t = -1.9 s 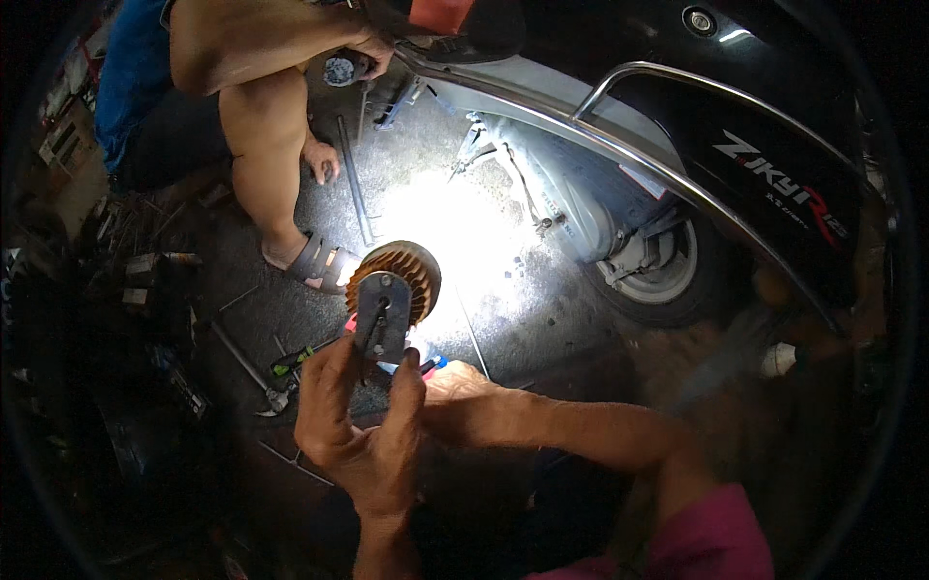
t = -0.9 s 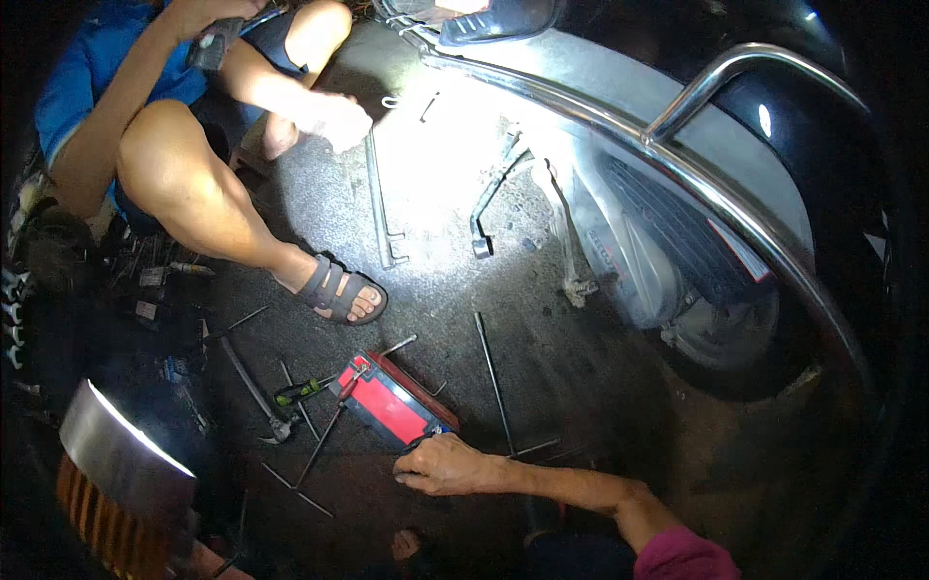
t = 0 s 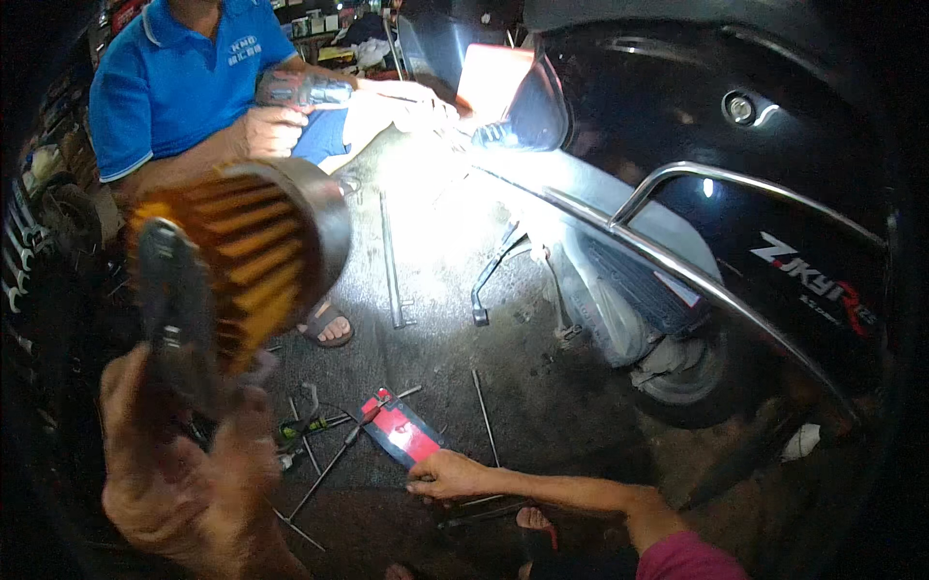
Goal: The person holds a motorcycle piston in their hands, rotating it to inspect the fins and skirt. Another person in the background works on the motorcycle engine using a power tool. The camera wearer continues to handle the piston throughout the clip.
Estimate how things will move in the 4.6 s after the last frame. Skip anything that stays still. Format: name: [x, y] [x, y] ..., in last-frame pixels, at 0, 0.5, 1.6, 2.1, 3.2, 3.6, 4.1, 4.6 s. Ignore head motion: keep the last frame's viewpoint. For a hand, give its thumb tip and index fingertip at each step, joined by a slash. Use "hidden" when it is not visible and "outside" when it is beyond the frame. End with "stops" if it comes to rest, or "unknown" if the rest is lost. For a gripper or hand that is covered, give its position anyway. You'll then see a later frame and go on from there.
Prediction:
LED work lamp with gold fins: [244, 261] [214, 319] [323, 164] [240, 193] [247, 210] [249, 216] [268, 208] [223, 206]
metal T-handle socket wrench: [489, 435] [489, 435] [489, 435] [489, 435] [489, 435] [489, 435] [541, 384] [495, 360]
left hand: [204, 398]/[159, 337] [245, 435]/[189, 384] [310, 249]/[294, 225] [215, 282]/[227, 262] [180, 320]/[203, 275] [205, 314]/[232, 277] [227, 307]/[240, 274] [190, 314]/[211, 277]
right hand: [412, 486]/[416, 481] [475, 529]/[479, 507] [422, 491]/[419, 490] [406, 487]/[404, 483] [526, 492]/[539, 487] [508, 485]/[523, 478] [540, 381]/[530, 390] [482, 330]/[484, 342]

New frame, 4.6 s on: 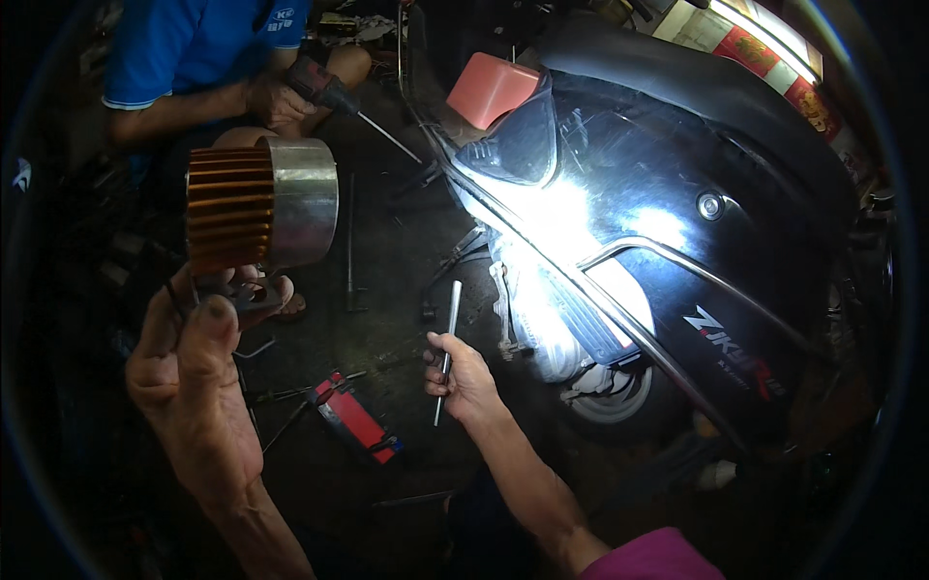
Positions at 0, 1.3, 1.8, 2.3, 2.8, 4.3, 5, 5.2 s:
LED work lamp with gold fins: [261, 204] [232, 231] [217, 222] [235, 210] [265, 204] [259, 215] [279, 213] [320, 218]
metal T-handle socket wrench: [443, 360] [405, 357] [402, 364] [391, 371] [389, 378] [430, 351] [416, 366] [411, 366]
left hand: [219, 308]/[238, 271] [224, 280]/[216, 263] [210, 279]/[201, 261] [216, 281]/[213, 262] [246, 293]/[239, 264] [244, 324]/[220, 274] [266, 329]/[239, 279] [305, 335]/[257, 283]
right hand: [435, 331]/[434, 342] [389, 360]/[396, 378] [394, 369]/[400, 382] [398, 383]/[405, 379] [400, 390]/[403, 384] [410, 344]/[408, 357] [399, 351]/[396, 357] [391, 356]/[388, 360]

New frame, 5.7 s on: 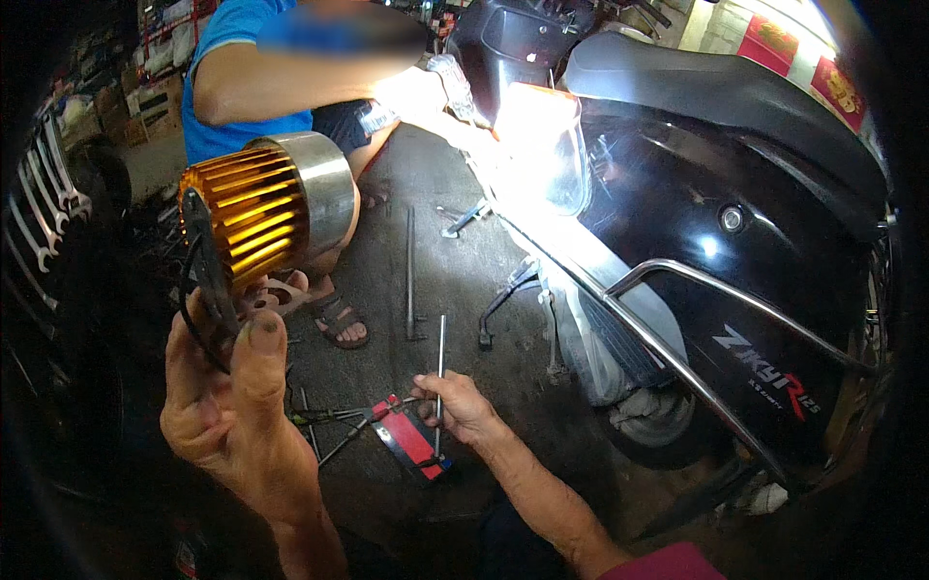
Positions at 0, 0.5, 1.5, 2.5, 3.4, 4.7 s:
LED work lamp with gold fins: [270, 207] [321, 149] [347, 184] [350, 212] [399, 225] [241, 264]
metal T-handle socket wrench: [440, 384] [465, 296] [482, 317] [485, 302] [485, 297] [496, 311]
left hand: [261, 318]/[240, 276] [312, 241]/[291, 207] [324, 286]/[311, 242] [337, 297]/[306, 257] [381, 307]/[354, 264] [238, 416]/[170, 344]
right hand: [421, 375]/[421, 383] [458, 301]/[449, 315] [456, 311]/[472, 344] [464, 294]/[458, 307] [468, 307]/[459, 305] [482, 305]/[471, 317]

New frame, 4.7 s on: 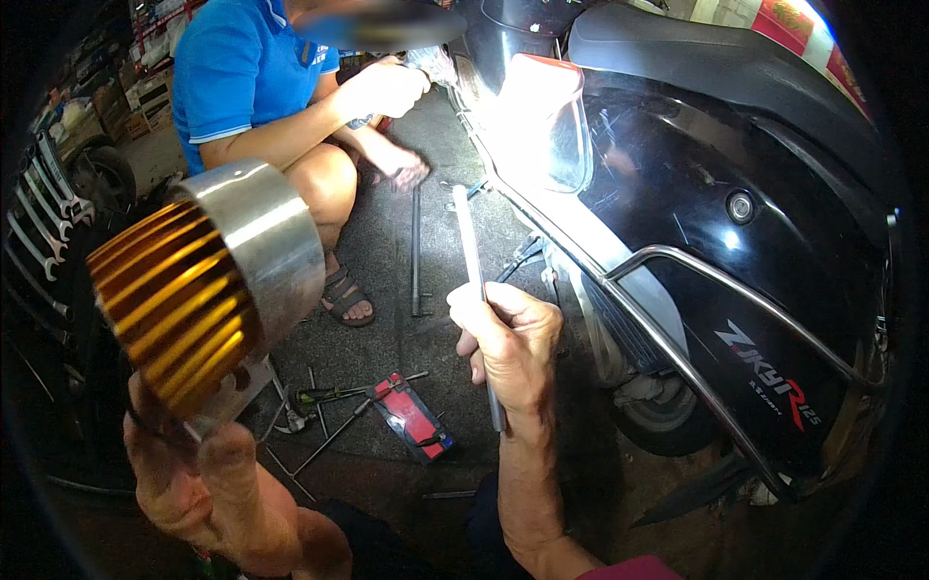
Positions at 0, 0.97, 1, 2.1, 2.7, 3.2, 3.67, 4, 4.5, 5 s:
LED work lamp with gold fins: [208, 283] [186, 324] [188, 325] [229, 300] [237, 286] [268, 260] [237, 281] [246, 300] [238, 340] [228, 366]
metal T-handle socket wrench: [478, 302] [463, 306] [463, 306] [464, 308] [458, 307] stops
left hand: [212, 425]/[156, 360] [184, 475]/[145, 406] [186, 475]/[144, 406] [229, 449]/[152, 380] [242, 433]/[172, 360] [265, 390]/[194, 322] [253, 437]/[168, 359] [238, 451]/[163, 379] [241, 457]/[164, 403] [243, 478]/[157, 430]
right hand: [463, 296]/[453, 308] [442, 303]/[439, 303] [443, 303]/[439, 303] [443, 305]/[439, 308] [439, 305]/[435, 307] [437, 304]/[432, 313] [439, 299]/[433, 321] [438, 302]/[432, 316] stops

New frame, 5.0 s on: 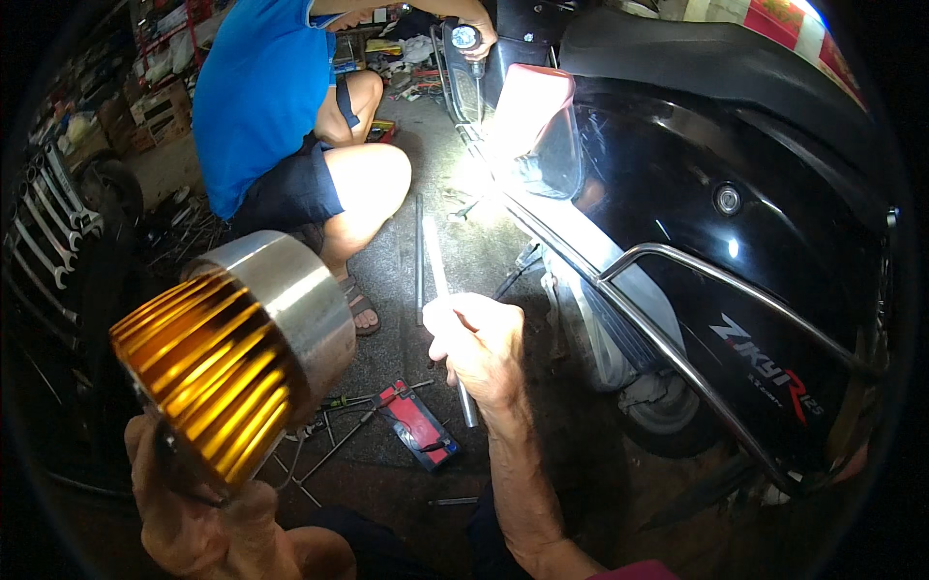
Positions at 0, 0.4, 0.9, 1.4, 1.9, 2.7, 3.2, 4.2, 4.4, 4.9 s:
LED work lamp with gold fins: [232, 355] [154, 396] [133, 432] [174, 426] [213, 369] [293, 355] [281, 379] [221, 379] [218, 388] [435, 472]
metal T-handle socket wrench: [447, 310] [442, 315] [450, 308] [435, 314] [438, 315] [458, 323] [452, 338] [476, 325] [450, 351] [500, 483]
left hand: [242, 459]/[163, 413] [179, 491]/[129, 460] [189, 501]/[142, 492] [189, 516]/[136, 480] [223, 482]/[138, 418] [311, 427]/[261, 399] [294, 455]/[226, 417] [223, 452]/[186, 430] [227, 466]/[187, 436] [420, 520]/[389, 489]
right hand: [435, 311]/[428, 317] [432, 311]/[425, 322] [436, 312]/[431, 323] [424, 316]/[420, 322] [427, 316]/[421, 323] [450, 321]/[450, 336] [448, 343]/[454, 352] [469, 334]/[471, 339] [460, 365]/[462, 364] [464, 496]/[463, 490]

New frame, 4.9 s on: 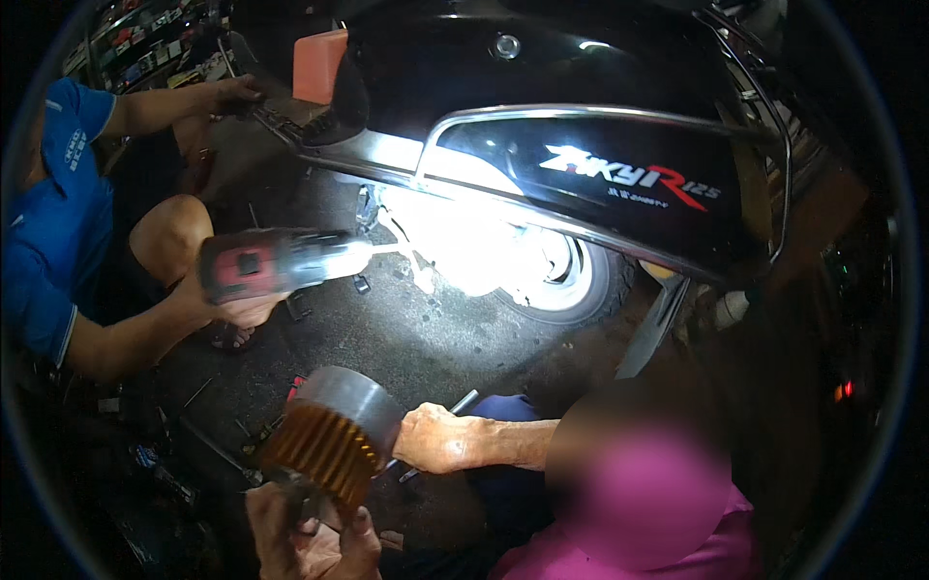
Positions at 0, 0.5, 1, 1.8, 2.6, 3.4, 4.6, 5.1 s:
LED work lamp with gold fins: [331, 439] [327, 461] [439, 477] [552, 448] [555, 400] [548, 388] [548, 392] [556, 391]
metal T-handle socket wrench: [440, 426] [423, 443] [485, 469] [586, 457] [589, 450] [564, 458] stops
left hand: [352, 498]/[297, 479] [362, 511]/[313, 501] [435, 537]/[413, 512] [524, 473]/[530, 460] [551, 441]/[555, 426] [545, 431]/[556, 410] [551, 430]/[555, 416] [559, 430]/[561, 414]
right hand: [414, 456]/[411, 451] [412, 468]/[414, 463] [471, 520]/[478, 512] [561, 483]/[558, 475] [597, 456]/[586, 449] [565, 467]/[571, 461] stops

